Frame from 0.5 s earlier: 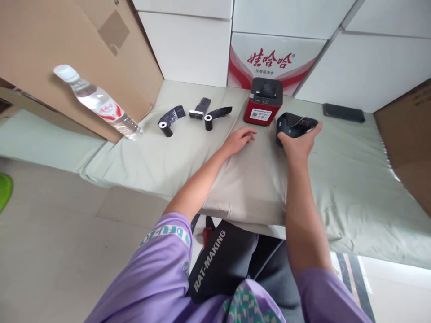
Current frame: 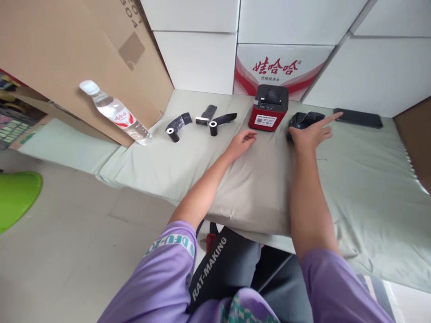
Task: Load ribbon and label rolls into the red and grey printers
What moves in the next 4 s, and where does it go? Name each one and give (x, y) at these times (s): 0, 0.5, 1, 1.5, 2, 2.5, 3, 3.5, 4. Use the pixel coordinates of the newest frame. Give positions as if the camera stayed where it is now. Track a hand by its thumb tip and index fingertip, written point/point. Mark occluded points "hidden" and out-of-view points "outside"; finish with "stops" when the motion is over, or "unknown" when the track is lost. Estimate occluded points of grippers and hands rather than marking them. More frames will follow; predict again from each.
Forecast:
red printer with black lid: (269, 109) (270, 110) (268, 134) (264, 143) stops
left hand: (253, 140)/(258, 135) (254, 104)/(256, 103) (252, 134)/(259, 130) (249, 134)/(257, 130) (249, 136)/(256, 126) (250, 138)/(255, 125) (251, 137)/(253, 123) (252, 136)/(252, 125) (247, 141)/(250, 125)
right hand: (293, 135)/(338, 116) (268, 119)/(283, 101) (265, 152)/(287, 127) (285, 136)/(289, 125) (289, 137)/(281, 126) stops

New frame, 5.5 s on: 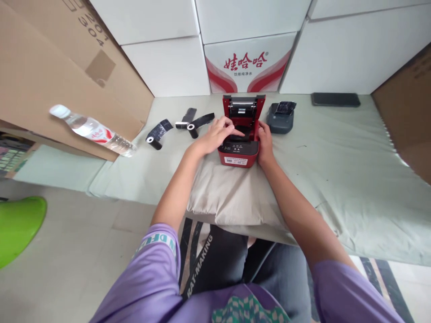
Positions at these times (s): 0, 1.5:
left hand: (234, 126)/(239, 129) (233, 136)/(243, 137)

